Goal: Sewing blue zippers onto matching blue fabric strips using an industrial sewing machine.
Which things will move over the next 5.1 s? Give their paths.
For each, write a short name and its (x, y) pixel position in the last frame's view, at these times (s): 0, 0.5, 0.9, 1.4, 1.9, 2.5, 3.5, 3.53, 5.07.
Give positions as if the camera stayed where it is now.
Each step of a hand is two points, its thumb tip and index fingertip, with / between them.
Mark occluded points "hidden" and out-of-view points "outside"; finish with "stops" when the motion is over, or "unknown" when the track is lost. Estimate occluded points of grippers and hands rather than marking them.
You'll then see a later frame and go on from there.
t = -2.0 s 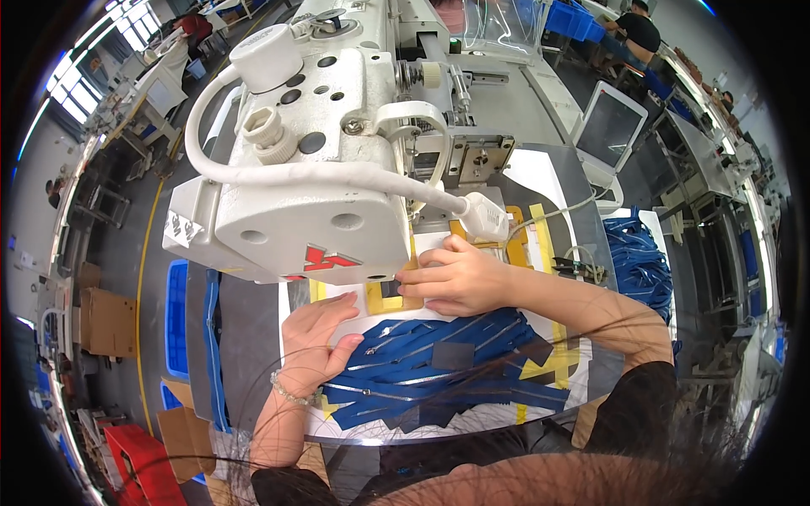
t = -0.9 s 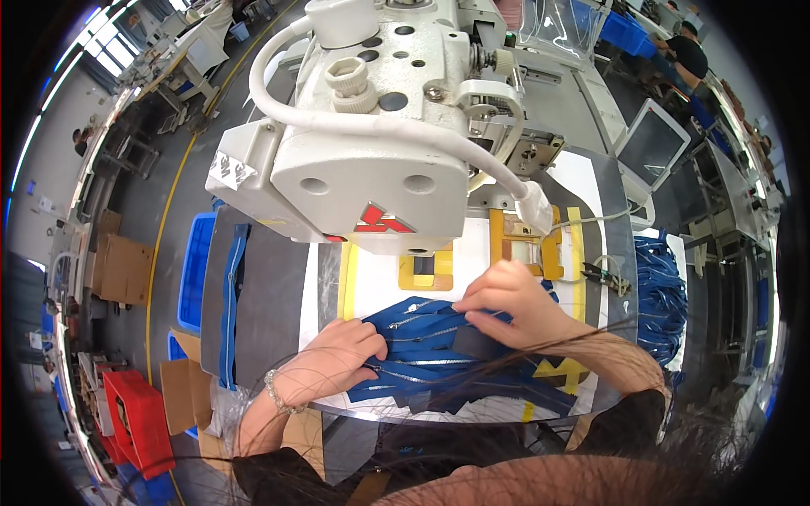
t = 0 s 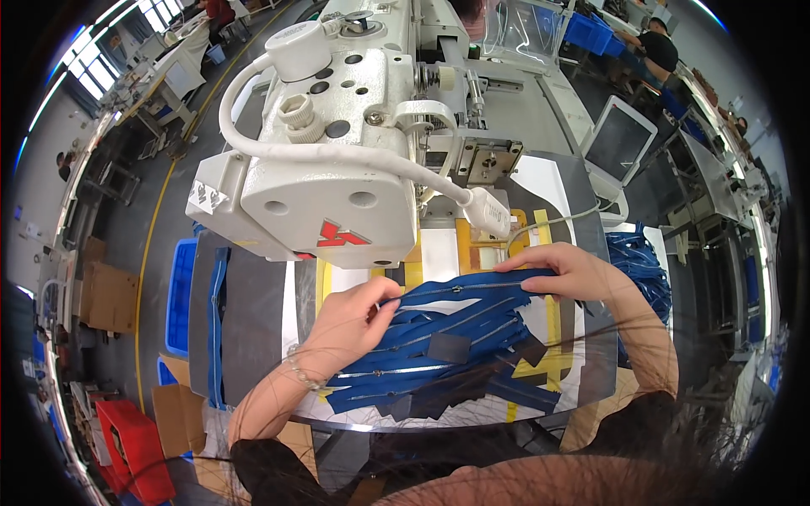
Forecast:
blue zipper: (473, 286) (501, 270) (501, 272) (497, 263) (479, 265) (489, 253) (549, 241) (549, 240) hidden
left hand: (395, 311)/(394, 298) (397, 301)/(394, 294) (368, 301)/(361, 301) (369, 308)/(361, 309) (372, 314)/(366, 312) (382, 335)/(378, 326) (417, 391)/(422, 323) (417, 392)/(422, 323) (417, 396)/(420, 329)
right hand: (524, 292)/(498, 267) (436, 294)/(414, 278) (445, 301)/(421, 295) (450, 283)/(414, 275) (415, 235)/(416, 204) (431, 307)/(419, 276) (472, 298)/(444, 287) (470, 298)/(444, 286) (463, 293)/(441, 282)

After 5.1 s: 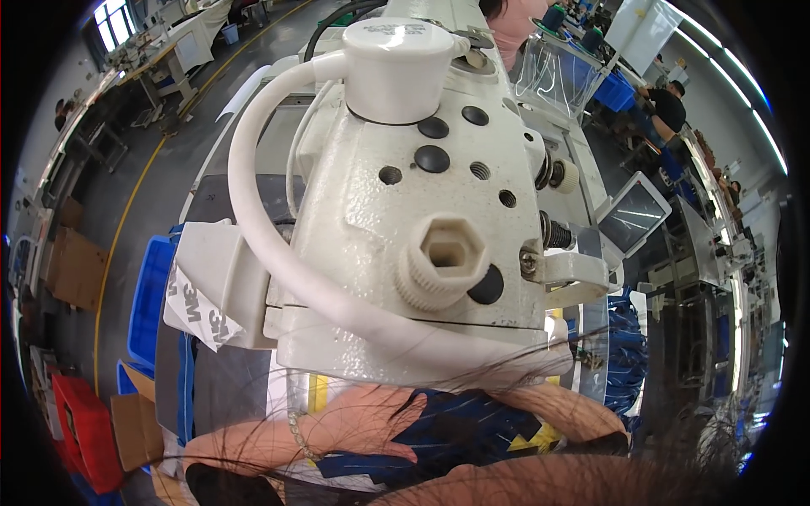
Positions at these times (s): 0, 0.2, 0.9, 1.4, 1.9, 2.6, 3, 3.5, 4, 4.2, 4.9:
right hand: (469, 367)/(450, 355) (468, 368)/(449, 356) (424, 360)/(418, 351) (463, 373)/(453, 356) (489, 364)/(471, 356) (484, 374)/(459, 367) (491, 370)/(457, 361) (476, 377)/(464, 365) (474, 372)/(451, 360) stops

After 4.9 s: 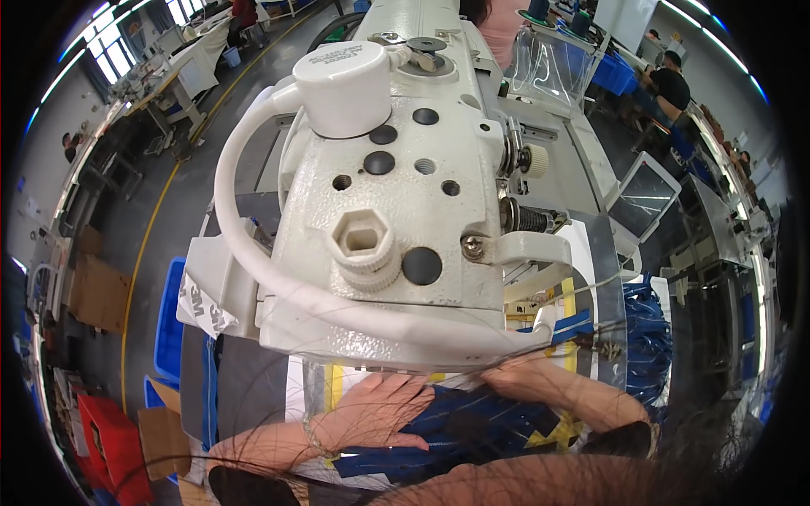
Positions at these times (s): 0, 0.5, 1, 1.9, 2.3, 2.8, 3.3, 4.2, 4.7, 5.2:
blue zipper: (561, 329) (537, 338) (556, 331) (575, 328) (554, 329) (558, 334) (562, 327) (550, 332) (556, 331) (549, 332)
left hand: (423, 448)/(428, 389) (424, 443)/(429, 390) (393, 375)/(409, 352) (392, 375)/(414, 354) (388, 367)/(414, 346) (393, 370)/(411, 346) (391, 369)/(413, 347) (389, 366)/(415, 346) (394, 368)/(418, 348) (395, 371)/(407, 343)
right hand: (487, 367)/(463, 356) (488, 364)/(464, 352) (475, 344)/(458, 336) (481, 339)/(457, 334) (469, 360)/(455, 350) (466, 345)/(451, 339) (444, 358)/(444, 350) (474, 361)/(452, 353) (461, 366)/(438, 355) (456, 373)/(436, 354)

